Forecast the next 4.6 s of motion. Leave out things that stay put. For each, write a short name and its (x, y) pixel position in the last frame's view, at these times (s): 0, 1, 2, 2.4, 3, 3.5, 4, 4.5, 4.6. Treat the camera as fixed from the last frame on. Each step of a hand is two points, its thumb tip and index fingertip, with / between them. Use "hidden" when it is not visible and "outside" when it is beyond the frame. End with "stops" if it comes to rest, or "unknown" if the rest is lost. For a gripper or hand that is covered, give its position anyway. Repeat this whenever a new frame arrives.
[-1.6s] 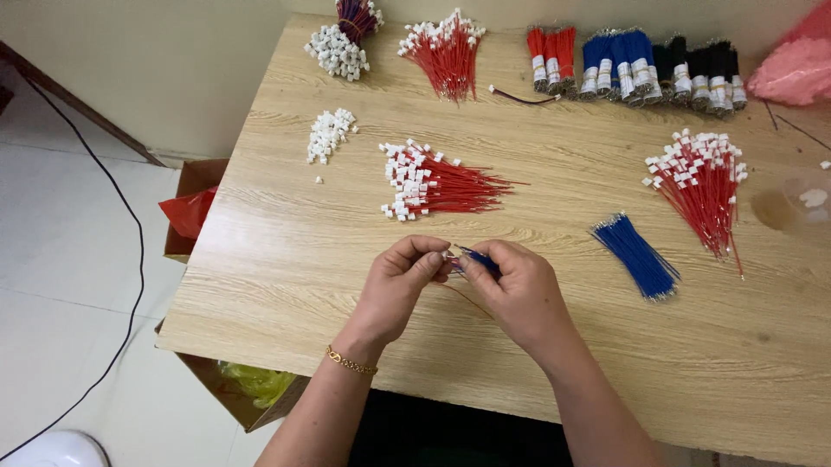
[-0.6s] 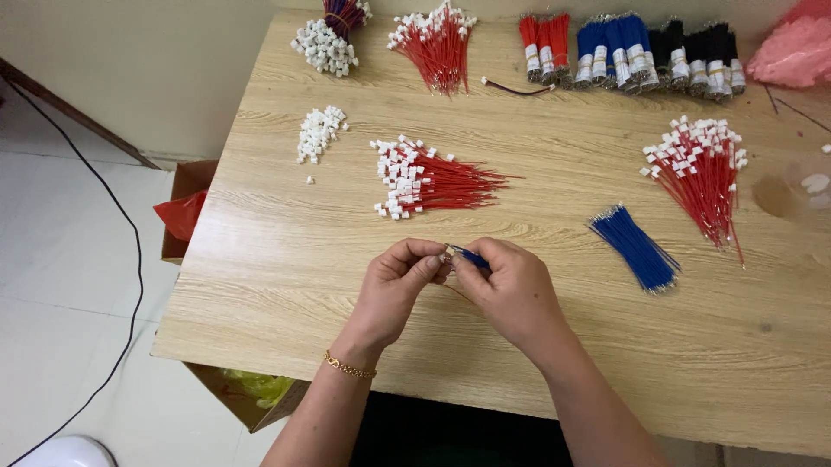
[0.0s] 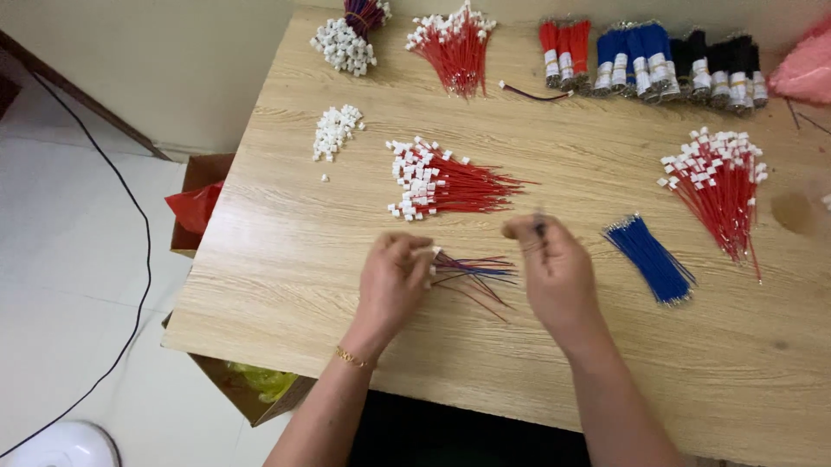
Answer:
small bunch of blue wires: (539, 228) (499, 254) (496, 263) (496, 261) (488, 255) (530, 214) (500, 249) (494, 262) (495, 262)
red wire with white connector: hidden (446, 238) (458, 261) (459, 261) (461, 258) hidden hidden hidden hidden
red wire with white connector: hidden hidden hidden hidden hidden (466, 221) (487, 226) (465, 253) (466, 254)
left hand: (430, 253)/(430, 244) (434, 243)/(436, 230) (440, 257)/(448, 247) (439, 258)/(448, 248) (445, 258)/(451, 248) (440, 221)/(440, 214) (447, 240)/(450, 231) (458, 255)/(462, 252) (458, 255)/(462, 253)
right hand: (521, 223)/(509, 230) (471, 254)/(475, 253) (468, 263)/(476, 261) (470, 263)/(476, 263) (473, 251)/(474, 249) (525, 216)/(512, 221) (482, 245)/(479, 249) (473, 262)/(474, 256) (474, 263)/(476, 257)

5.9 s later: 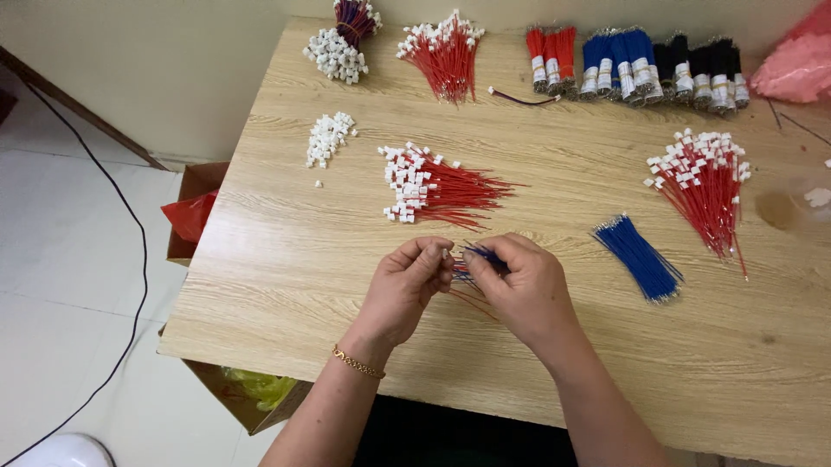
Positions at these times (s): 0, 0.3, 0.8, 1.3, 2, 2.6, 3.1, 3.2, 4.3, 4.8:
small bunch of blue wires: (491, 258) (487, 261) (483, 262) (472, 266) (510, 226) (492, 242) (486, 256) (485, 261) stops
red wire with white connector: hidden hidden hidden hidden hidden (431, 205) (441, 246) (452, 257) (450, 266) (447, 267)
left hand: (436, 244)/(450, 244) (437, 247)/(450, 247) (436, 250)/(449, 248) (442, 254)/(449, 252) (406, 207)/(401, 197) (410, 202)/(405, 193) (442, 249)/(447, 238) (453, 254)/(455, 244) (443, 258)/(450, 248) (433, 251)/(442, 243)
right hand: (469, 256)/(470, 255) (468, 263)/(470, 260) (464, 263)/(466, 264) (457, 262)/(457, 262) (504, 226)/(496, 233) (479, 242)/(473, 242) (465, 250)/(460, 249) (464, 258)/(461, 256) stops

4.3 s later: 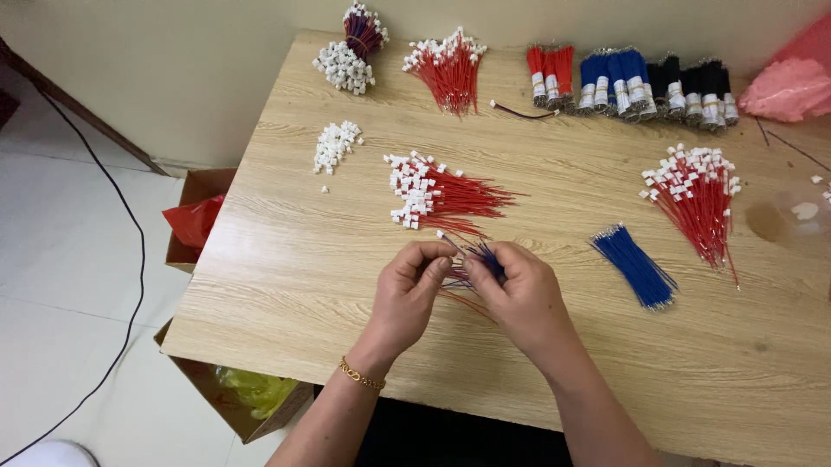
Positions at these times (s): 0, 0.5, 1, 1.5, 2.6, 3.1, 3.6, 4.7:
small bunch of blue wires: (488, 261) (483, 263) (483, 264) (478, 265) (497, 228) (483, 251) (495, 261) (489, 262)
red wire with white connector: (460, 259) (457, 260) (460, 258) (463, 256) (531, 341) (531, 341) (531, 341) hidden
red wire with white connector: hidden hidden hidden hidden (443, 220) (455, 256) (464, 258) (460, 262)
left hand: (448, 259)/(454, 250) (437, 253)/(446, 246) (436, 257)/(443, 248) (444, 260)/(449, 251) (405, 211)/(401, 208) (448, 258)/(452, 247) (458, 259)/(461, 251) (442, 255)/(448, 249)
right hand: (467, 263)/(470, 259) (465, 264)/(465, 261) (465, 266)/(469, 268) (464, 265)/(469, 267) (497, 228)/(492, 234) (475, 254)/(475, 250) (472, 262)/(469, 254) (469, 264)/(474, 264)

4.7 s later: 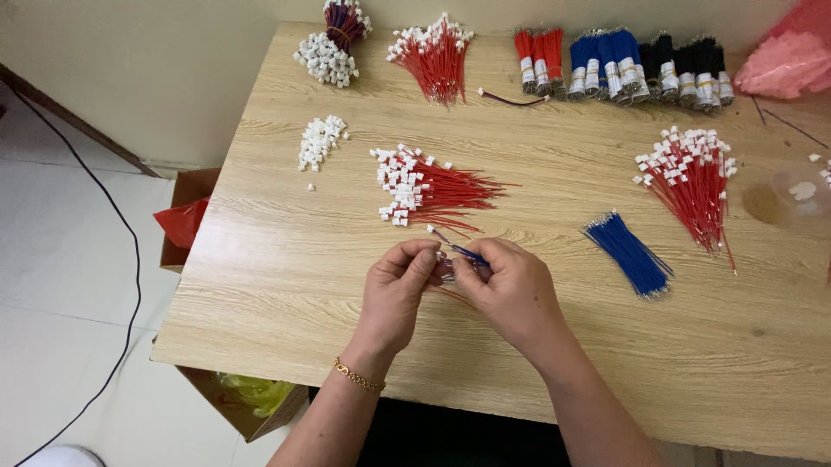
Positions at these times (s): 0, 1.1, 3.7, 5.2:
small bunch of blue wires: (475, 258) (467, 259) (697, 341) (472, 207)
left hand: (429, 252)/(435, 246) (437, 252)/(442, 247) (406, 229)/(406, 226) (420, 206)/(432, 202)
right hand: (454, 262)/(459, 261) (451, 259)/(458, 260) (555, 320)/(579, 396) (447, 216)/(448, 212)

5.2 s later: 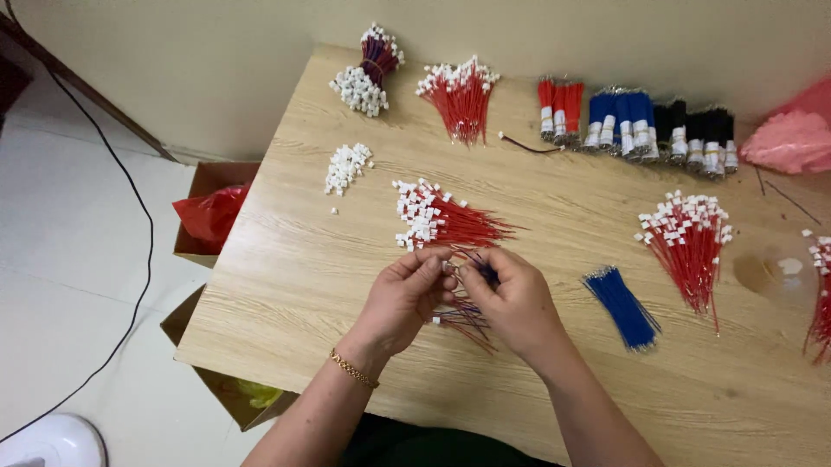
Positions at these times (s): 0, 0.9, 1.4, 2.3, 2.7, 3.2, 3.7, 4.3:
small bunch of blue wires: (486, 270) (458, 287) (490, 258) (491, 267) (489, 272) (488, 273) (486, 271) (482, 275)
red wire with white connector: (456, 266) (444, 290) hidden hidden hidden hidden hidden hidden
red wire with white connector: hidden hidden (445, 253) (457, 258) (459, 266) stops
left hand: (438, 259)/(449, 254) (426, 278)/(427, 264) (417, 255)/(411, 250) (441, 257)/(443, 250) (447, 264)/(451, 255) (440, 265)/(446, 253) stops
right hand: (463, 275)/(464, 271) (450, 296)/(454, 292) (485, 257)/(477, 258) (474, 260)/(469, 260) (465, 266)/(465, 265) (463, 274)/(468, 272) stops

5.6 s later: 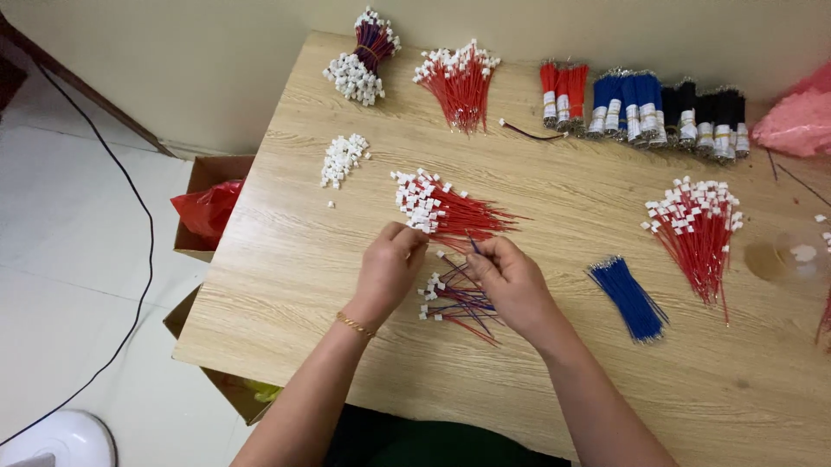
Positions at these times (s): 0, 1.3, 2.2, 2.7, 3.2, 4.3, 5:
small bunch of blue wires: (483, 254) (483, 268) (482, 270) (470, 281) (497, 256) (492, 274) (484, 278)
red wire with white connector: (449, 243) (454, 262) (458, 263) (454, 278) hidden hidden hidden
red wire with white connector: hidden hidden hidden (467, 250) (463, 249) (464, 266) (455, 268)
left hand: (425, 247)/(424, 243) (439, 261)/(441, 247) (445, 264)/(445, 251) (446, 284)/(444, 272) (442, 259)/(443, 248) (452, 266)/(456, 255) (437, 265)/(436, 246)
right hand: (471, 259)/(469, 255) (465, 270)/(467, 266) (465, 272)/(467, 270) (457, 283)/(461, 285) (487, 262)/(487, 255) (467, 271)/(467, 266) (461, 276)/(466, 273)

